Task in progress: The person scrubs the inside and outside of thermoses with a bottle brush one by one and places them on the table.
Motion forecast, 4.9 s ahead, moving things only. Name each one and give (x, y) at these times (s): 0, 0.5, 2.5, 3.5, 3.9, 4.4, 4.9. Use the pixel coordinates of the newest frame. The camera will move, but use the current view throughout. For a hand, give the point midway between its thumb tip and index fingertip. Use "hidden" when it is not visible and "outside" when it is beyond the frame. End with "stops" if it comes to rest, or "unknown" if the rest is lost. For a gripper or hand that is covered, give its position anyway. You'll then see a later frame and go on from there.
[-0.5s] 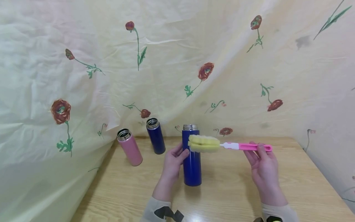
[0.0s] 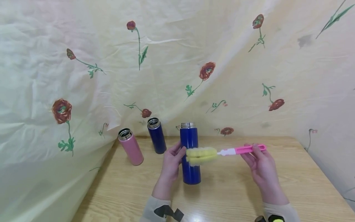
blue thermos: (190, 154) (188, 151) (198, 158) (192, 152) (189, 151) (192, 153) (198, 158)
bottle brush with pink handle and yellow sponge: (227, 152) (221, 166) (241, 141) (230, 153) (225, 163) (228, 158) (241, 141)
left hand: (192, 144) (190, 143) (203, 150) (194, 144) (191, 143) (195, 144) (200, 147)
right hand: (258, 145) (248, 148) (279, 143) (262, 145) (254, 147) (259, 146) (278, 145)

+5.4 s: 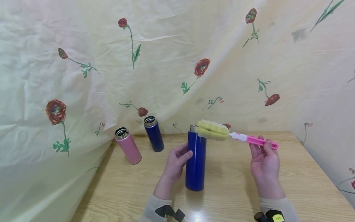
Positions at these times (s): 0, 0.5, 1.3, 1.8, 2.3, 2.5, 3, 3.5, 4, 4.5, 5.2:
blue thermos: (196, 159) (195, 157) (195, 157) (195, 157) (196, 156) (196, 156) (196, 156) (191, 152) (190, 152) (195, 157) (193, 160)
bottle brush with pink handle and yellow sponge: (237, 137) (236, 137) (233, 138) (235, 139) (235, 138) (233, 139) (233, 143) (227, 156) (227, 164) (232, 146) (233, 143)
left hand: (199, 148) (201, 148) (199, 145) (200, 146) (199, 145) (199, 145) (196, 144) (190, 141) (190, 141) (195, 144) (199, 148)

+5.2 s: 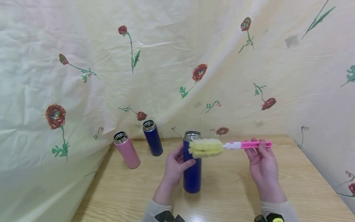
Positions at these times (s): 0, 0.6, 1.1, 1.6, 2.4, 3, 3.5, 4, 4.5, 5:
blue thermos: (192, 163) (192, 160) (194, 160) (194, 159) (187, 153) (188, 154) (195, 161) stops
bottle brush with pink handle and yellow sponge: (231, 146) (232, 145) (232, 145) (231, 145) (224, 159) (224, 166) (232, 148) (232, 148) (235, 145) (234, 144)
left hand: (198, 151) (197, 149) (198, 150) (194, 147) (186, 142) (187, 142) (195, 147) (200, 150) stops

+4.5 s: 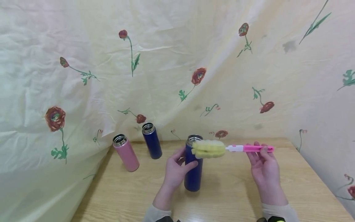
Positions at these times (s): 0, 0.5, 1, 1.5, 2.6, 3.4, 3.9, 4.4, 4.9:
bottle brush with pink handle and yellow sponge: (234, 148) (233, 147) (230, 149) (225, 159) (228, 157) (234, 149) (234, 150) (231, 153) (228, 155)
left hand: (199, 154) (198, 154) (196, 152) (190, 149) (191, 148) (199, 155) (200, 156) (198, 155) (191, 150)
right hand: (270, 145) (268, 146) (261, 145) (254, 146) (260, 146) (269, 145) (270, 145) unknown

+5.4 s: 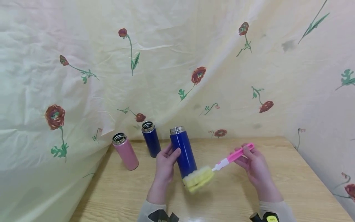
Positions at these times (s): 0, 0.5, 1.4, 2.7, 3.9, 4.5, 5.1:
blue thermos: (184, 155) (192, 150) (185, 153) (209, 146) (210, 145) (205, 137) (205, 137)
bottle brush with pink handle and yellow sponge: (220, 165) (221, 172) (220, 170) (270, 162) (267, 161) (239, 157) (213, 153)
left hand: (185, 144) (182, 136) (182, 135) (210, 139) (209, 139) (160, 143) (153, 136)
right hand: (248, 147) (249, 155) (251, 157) (311, 160) (308, 156) (276, 145) (247, 140)

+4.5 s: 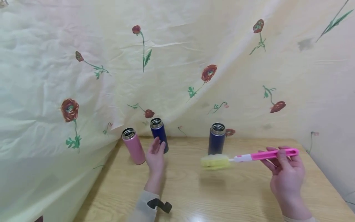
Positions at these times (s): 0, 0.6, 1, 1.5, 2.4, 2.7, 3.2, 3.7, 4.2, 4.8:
bottle brush with pink handle and yellow sponge: (247, 158) (221, 153) (223, 152) (186, 113) (155, 107) (155, 111) (156, 113) (158, 123) (158, 124) (171, 132)
blue thermos: (160, 135) (160, 135) (160, 135) (160, 135) (160, 135) (160, 135) (160, 135) (160, 135) (160, 135) (165, 144)
left hand: (168, 140) (161, 133) (162, 134) (164, 134) (164, 135) (164, 135) (164, 135) (164, 135) (164, 135) (171, 142)
right hand: (287, 148) (257, 141) (259, 140) (212, 98) (156, 90) (156, 95) (157, 98) (158, 112) (160, 116) (175, 127)

